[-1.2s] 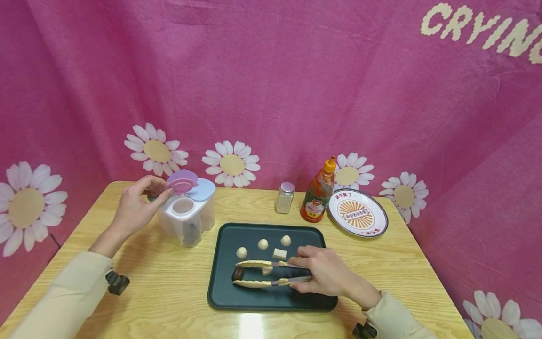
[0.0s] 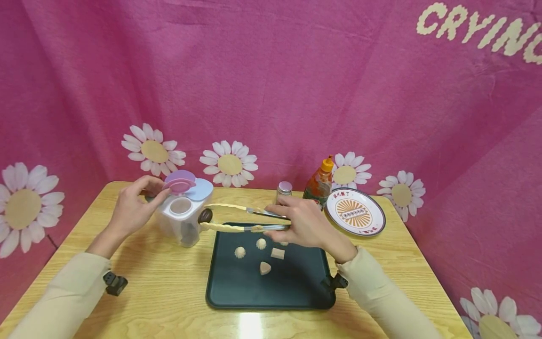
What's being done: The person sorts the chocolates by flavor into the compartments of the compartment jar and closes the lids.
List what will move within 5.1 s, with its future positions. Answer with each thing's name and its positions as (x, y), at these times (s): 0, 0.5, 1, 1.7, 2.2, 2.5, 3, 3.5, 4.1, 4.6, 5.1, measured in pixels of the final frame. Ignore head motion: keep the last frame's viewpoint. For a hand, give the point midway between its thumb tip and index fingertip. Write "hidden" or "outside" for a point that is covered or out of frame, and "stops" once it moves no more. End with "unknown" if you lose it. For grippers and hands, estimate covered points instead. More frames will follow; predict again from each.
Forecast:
metal tongs with yellow tips: (252, 219) (228, 203) (225, 202) (268, 214) (312, 231) (338, 246) (367, 271) (379, 279) stops
dark brown chocolate: (205, 217) (184, 199) hidden hidden hidden hidden hidden hidden hidden hidden hidden
right hand: (269, 221) (247, 203) (244, 203) (276, 214) (318, 232) (345, 247) (369, 271) (383, 282) (380, 287) (374, 271) (317, 249)

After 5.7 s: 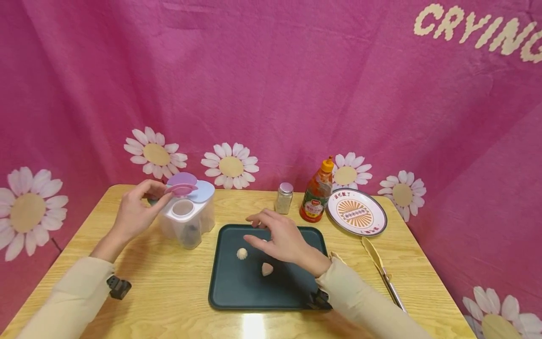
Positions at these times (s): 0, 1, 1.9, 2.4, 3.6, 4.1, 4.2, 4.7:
left hand: (178, 192) (177, 194) (182, 207) (182, 211) (194, 209) (194, 210) (191, 210) (173, 210)
right hand: (251, 227) (197, 188) (196, 207) (195, 212) (205, 195) (205, 197) (205, 198) (205, 207)

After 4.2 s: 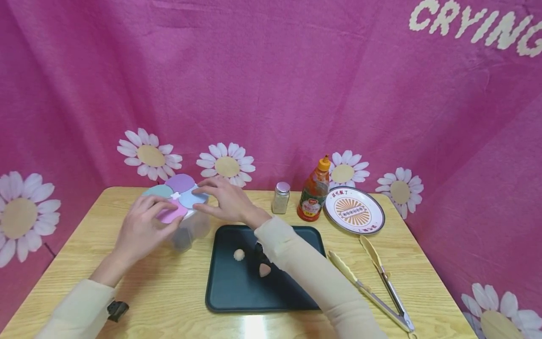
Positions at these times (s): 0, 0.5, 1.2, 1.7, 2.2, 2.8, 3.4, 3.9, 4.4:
left hand: (186, 212) (168, 212) (164, 205) (170, 217) (175, 216) (174, 216) (173, 213) (167, 205) (170, 197)
right hand: (201, 200) (201, 208) (191, 217) (191, 214) (190, 215) (190, 214) (191, 212) (188, 204) (192, 194)

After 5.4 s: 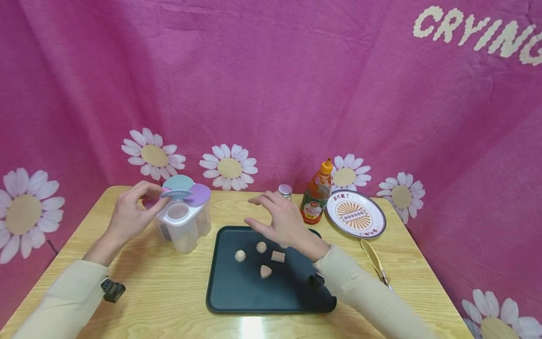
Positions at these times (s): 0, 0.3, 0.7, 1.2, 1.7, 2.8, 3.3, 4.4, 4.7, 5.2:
metal tongs with yellow tips: (379, 276) (379, 276) (379, 276) (379, 276) (377, 287) (383, 280) (373, 268) (324, 257) (320, 256) (318, 256)
right hand: (252, 210) (292, 226) (340, 249) (373, 274) (377, 285) (382, 280) (373, 266) (334, 258) (330, 258) (328, 256)

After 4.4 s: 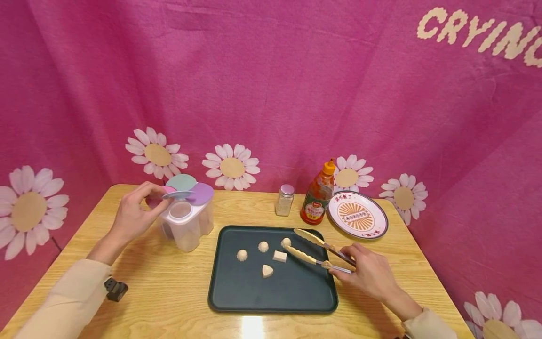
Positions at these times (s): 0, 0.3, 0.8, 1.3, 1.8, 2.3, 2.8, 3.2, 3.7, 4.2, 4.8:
metal tongs with yellow tips: (329, 256) (325, 256) (323, 255) (310, 242) (268, 227) (233, 216) (224, 212) (232, 214) (271, 223) (309, 237) (327, 257)
round white chocolate: (286, 242) (286, 242) (285, 241) (267, 227) (223, 214) (190, 208) (181, 207) (188, 238) stops
right hand: (336, 259) (332, 258) (329, 256) (316, 244) (280, 229) (251, 219) (242, 216) (249, 218) (281, 224) (314, 236) (334, 257)

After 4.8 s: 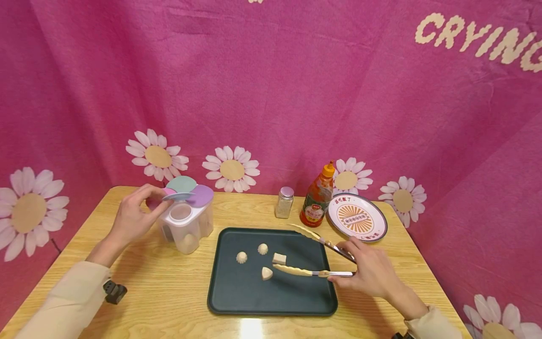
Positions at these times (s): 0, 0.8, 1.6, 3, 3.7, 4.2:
metal tongs with yellow tips: (327, 259) (324, 269) (321, 263) (249, 217) (229, 212) (242, 214)
rectangular white chocolate: (279, 259) (279, 259) (277, 251) (203, 210) (185, 208) (189, 246)
right hand: (333, 259) (330, 270) (327, 264) (265, 220) (247, 213) (259, 216)

